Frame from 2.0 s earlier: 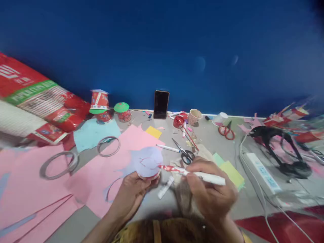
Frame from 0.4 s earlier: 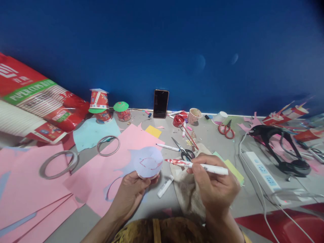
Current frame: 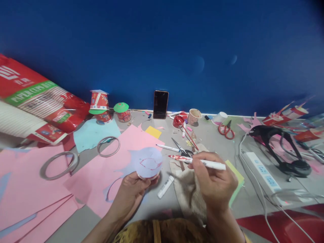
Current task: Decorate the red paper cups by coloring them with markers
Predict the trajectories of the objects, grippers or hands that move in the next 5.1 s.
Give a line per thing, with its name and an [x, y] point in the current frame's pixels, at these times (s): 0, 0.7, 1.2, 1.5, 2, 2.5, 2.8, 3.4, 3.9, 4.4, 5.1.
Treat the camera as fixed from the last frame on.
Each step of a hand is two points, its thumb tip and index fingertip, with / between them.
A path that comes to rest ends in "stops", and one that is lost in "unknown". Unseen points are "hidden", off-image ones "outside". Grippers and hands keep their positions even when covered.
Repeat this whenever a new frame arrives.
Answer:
white marker with red tip: [197, 162] [192, 159] [192, 167] [184, 178] [180, 177] [185, 180] [185, 179] [191, 179] [189, 178] [189, 178] [193, 176]
left hand: [153, 178]/[152, 169] [153, 177]/[152, 169] [153, 175]/[151, 171] [153, 175]/[152, 172] [153, 178]/[152, 173] stops
right hand: [193, 159]/[191, 163] [191, 157]/[188, 162] [189, 165]/[186, 167] [180, 173]/[176, 178] [177, 173]/[172, 177] [182, 173]/[178, 180] [182, 174]/[177, 181] [187, 174]/[184, 179] [185, 173]/[181, 180] [185, 171]/[182, 178] [189, 171]/[186, 177]

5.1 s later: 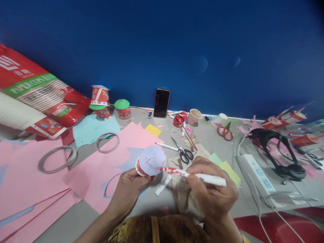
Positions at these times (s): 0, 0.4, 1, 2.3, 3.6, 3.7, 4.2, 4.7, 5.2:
red paper cup with lavender paper lid: [151, 162] [151, 163] [153, 164] [153, 163] [152, 162] [151, 161] [146, 156] [146, 155] [156, 145]
white marker with red tip: [193, 175] [193, 173] [184, 177] [187, 177] [196, 169] [197, 168] [186, 155] [181, 147] [178, 149]
left hand: [153, 176]/[152, 173] [153, 177]/[151, 173] [152, 177]/[152, 172] [154, 178]/[153, 173] [154, 177]/[153, 170] [153, 176]/[152, 170] [149, 169]/[149, 168] [148, 169]/[148, 164] [161, 158]/[160, 153]
right hand: [189, 170]/[185, 176] [190, 167]/[187, 173] [180, 171]/[175, 176] [182, 171]/[179, 179] [191, 164]/[189, 168] [189, 164]/[190, 168] [184, 153]/[183, 154] [177, 146]/[175, 146] [171, 146]/[169, 147]

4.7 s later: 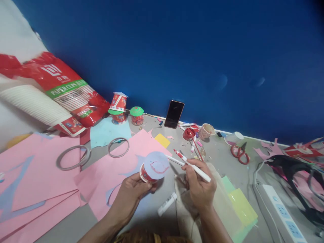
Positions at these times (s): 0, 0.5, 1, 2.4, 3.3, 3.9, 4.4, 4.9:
red paper cup with lavender paper lid: [154, 167] [167, 159] [168, 163] [158, 170] [148, 168] stops
white marker with red tip: [192, 165] [188, 165] [187, 165] [177, 167] [185, 164] [181, 169] [171, 179] [171, 182]
left hand: [156, 184]/[155, 177] [170, 176]/[169, 168] [171, 181]/[169, 175] [163, 179]/[156, 156] [153, 175]/[148, 158] [149, 178]/[140, 150] stops
right hand: [188, 164]/[186, 163] [181, 162]/[178, 161] [176, 162]/[176, 162] [168, 166]/[170, 165] [189, 159]/[185, 162] [182, 165]/[182, 168] [168, 179]/[165, 182] [170, 179]/[165, 183]

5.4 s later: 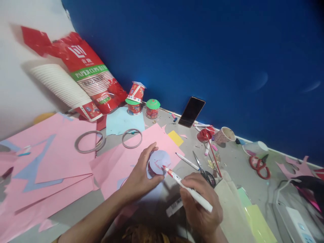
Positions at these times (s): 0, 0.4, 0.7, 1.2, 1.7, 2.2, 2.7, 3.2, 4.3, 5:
white marker with red tip: [187, 188] [185, 189] [181, 186] [182, 186] [181, 185] stops
left hand: [160, 174]/[155, 144] [160, 173]/[155, 144] [161, 173]/[156, 144] [161, 173]/[155, 144] [161, 173]/[155, 145] [161, 173]/[155, 145] [160, 178]/[158, 145] [161, 170]/[161, 150] [160, 169]/[158, 143] [162, 169]/[158, 144]
right hand: [186, 186]/[179, 187] [182, 186]/[177, 188] [179, 183]/[174, 185] [179, 182]/[175, 185] [178, 181]/[174, 185] [175, 180]/[170, 185] stops

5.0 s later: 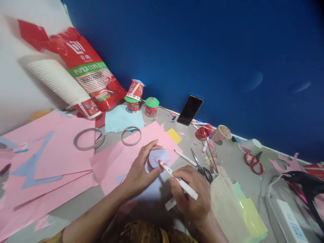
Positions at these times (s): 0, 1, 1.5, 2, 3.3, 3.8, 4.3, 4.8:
left hand: [161, 165]/[157, 142] [161, 165]/[157, 142] [161, 165]/[156, 141] [162, 165]/[156, 142] [161, 168]/[157, 142] [160, 169]/[158, 143] [160, 167]/[160, 145] [161, 166]/[162, 149]

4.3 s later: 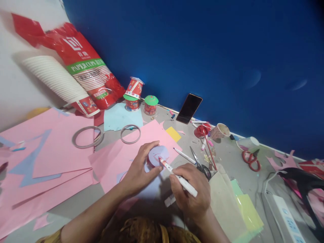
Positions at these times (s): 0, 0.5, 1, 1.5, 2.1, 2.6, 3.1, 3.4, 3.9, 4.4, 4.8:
white marker with red tip: [178, 176] [179, 177] [180, 178] [180, 178] [181, 177] [184, 178] [185, 178] [185, 178] [184, 178] [188, 178] [193, 175]
right hand: [175, 173]/[171, 176] [176, 173]/[171, 177] [176, 175]/[172, 178] [176, 174]/[172, 177] [179, 174]/[175, 178] [180, 173]/[176, 177] [181, 172]/[178, 176] [181, 173]/[177, 177] [181, 174]/[177, 178] [186, 173]/[182, 178] [191, 171]/[187, 174]

